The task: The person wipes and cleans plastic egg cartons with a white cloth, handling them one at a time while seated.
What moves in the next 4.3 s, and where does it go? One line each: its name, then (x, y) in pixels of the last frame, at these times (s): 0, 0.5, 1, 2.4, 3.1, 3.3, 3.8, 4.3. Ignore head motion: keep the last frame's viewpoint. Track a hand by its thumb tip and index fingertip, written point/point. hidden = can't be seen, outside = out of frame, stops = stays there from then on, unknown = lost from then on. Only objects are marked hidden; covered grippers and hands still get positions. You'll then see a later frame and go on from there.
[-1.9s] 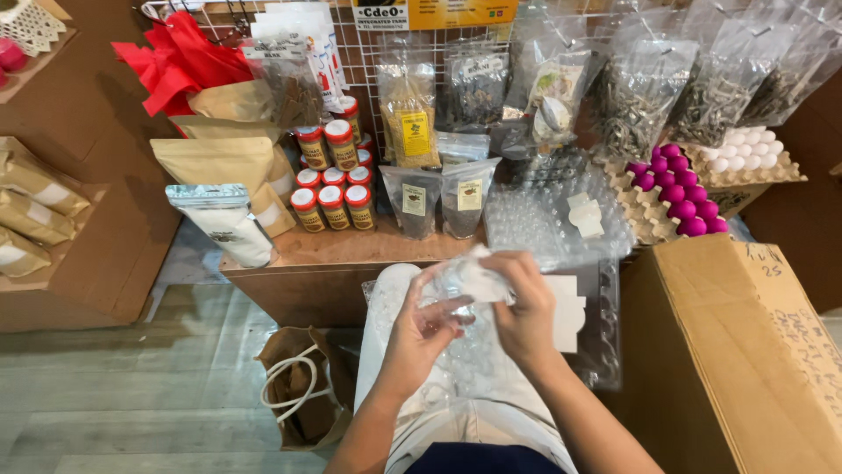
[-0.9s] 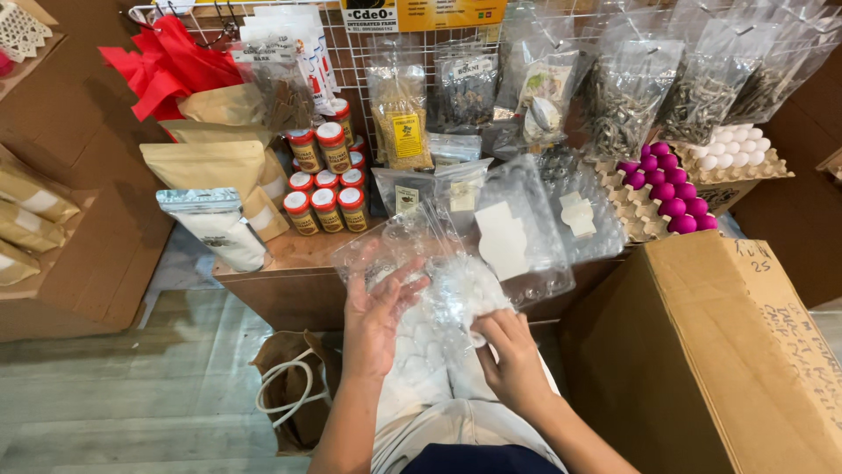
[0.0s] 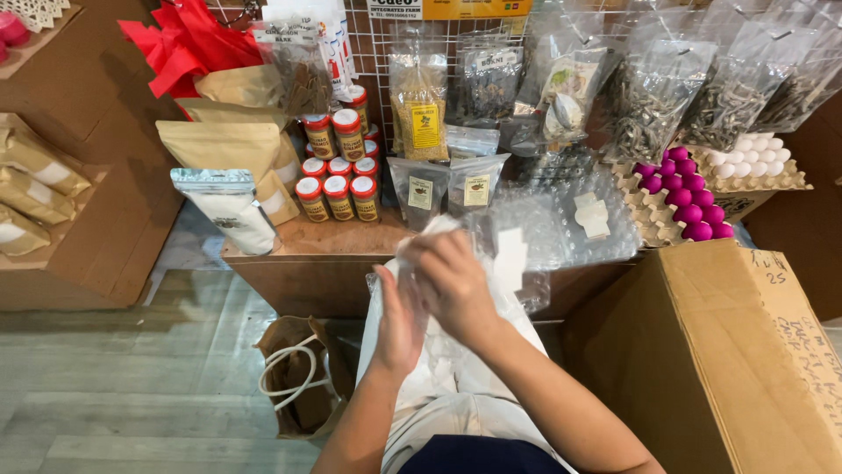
clear plastic egg carton with white label: (460, 279) (419, 254) (433, 261) (451, 270) (441, 264) (444, 257) (451, 265) (447, 287)
small white cloth: (432, 237) (406, 303) (473, 275) (419, 302) (459, 247) (421, 276) (416, 278) (466, 252)
left hand: (381, 279)/(429, 251) (348, 272)/(364, 247) (341, 275)/(375, 247) (392, 288)/(432, 272) (387, 295)/(432, 270) (389, 294)/(425, 268) (389, 295)/(434, 292) (381, 284)/(428, 260)
right hand: (417, 266)/(404, 264) (410, 350)/(398, 344) (476, 300)/(470, 303) (433, 302)/(420, 302) (460, 273)/(457, 269) (419, 306)/(410, 299) (418, 309)/(420, 311) (474, 280)/(468, 273)

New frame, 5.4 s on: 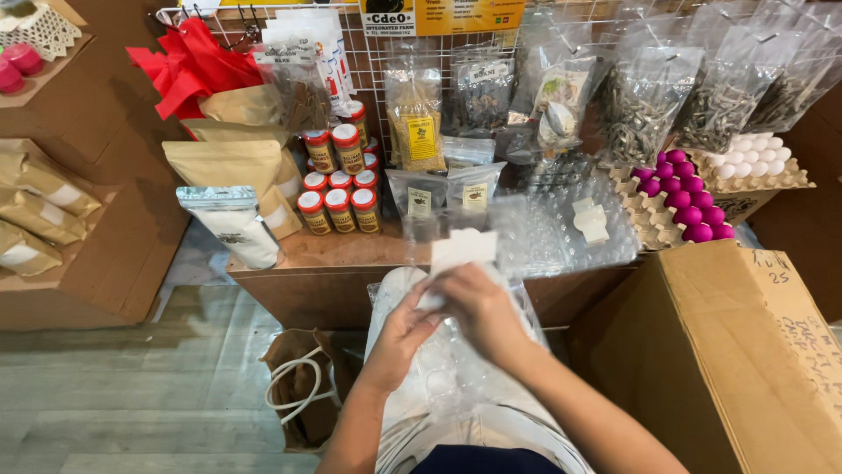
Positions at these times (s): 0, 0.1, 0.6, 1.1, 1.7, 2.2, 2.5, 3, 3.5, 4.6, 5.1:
clear plastic egg carton with white label: (463, 309) (464, 314) (462, 318) (465, 319) (469, 318) (473, 319) (478, 324) (475, 330) (465, 333) (468, 330) (463, 326)
small white cloth: (434, 292) (420, 292) (434, 294) (460, 276) (489, 269) (501, 246) (488, 218) (413, 292) (426, 243) (494, 214) (454, 224)
left hand: (440, 322)/(442, 285) (444, 326)/(446, 291) (438, 322)/(443, 302) (426, 302)/(449, 287) (429, 306)/(451, 289) (427, 306)/(450, 288) (431, 304)/(456, 290) (445, 318)/(451, 292) (451, 321)/(442, 275) (427, 291)/(415, 239) (430, 291)/(417, 237)
right hand: (443, 300)/(436, 299) (425, 316)/(418, 319) (457, 317)/(438, 321) (481, 303)/(462, 300) (498, 299)/(482, 291) (511, 265)/(508, 260) (499, 233)/(494, 230) (423, 303)/(422, 305) (432, 246)/(428, 249) (498, 234)/(492, 234) (465, 225)/(462, 222)

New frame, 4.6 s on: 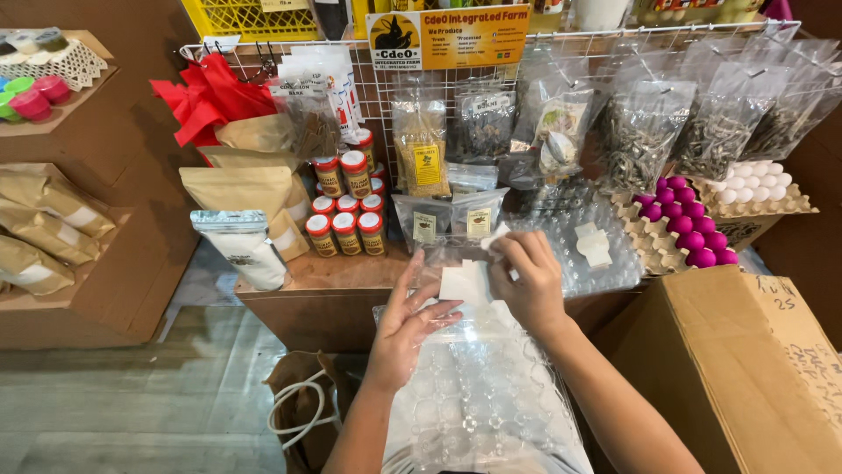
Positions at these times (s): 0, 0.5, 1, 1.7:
small white cloth: (496, 240) (457, 249) (496, 225) (453, 314)
right hand: (500, 258)/(494, 259) (468, 250)/(465, 247) (486, 247)/(481, 245) (461, 341)/(453, 333)

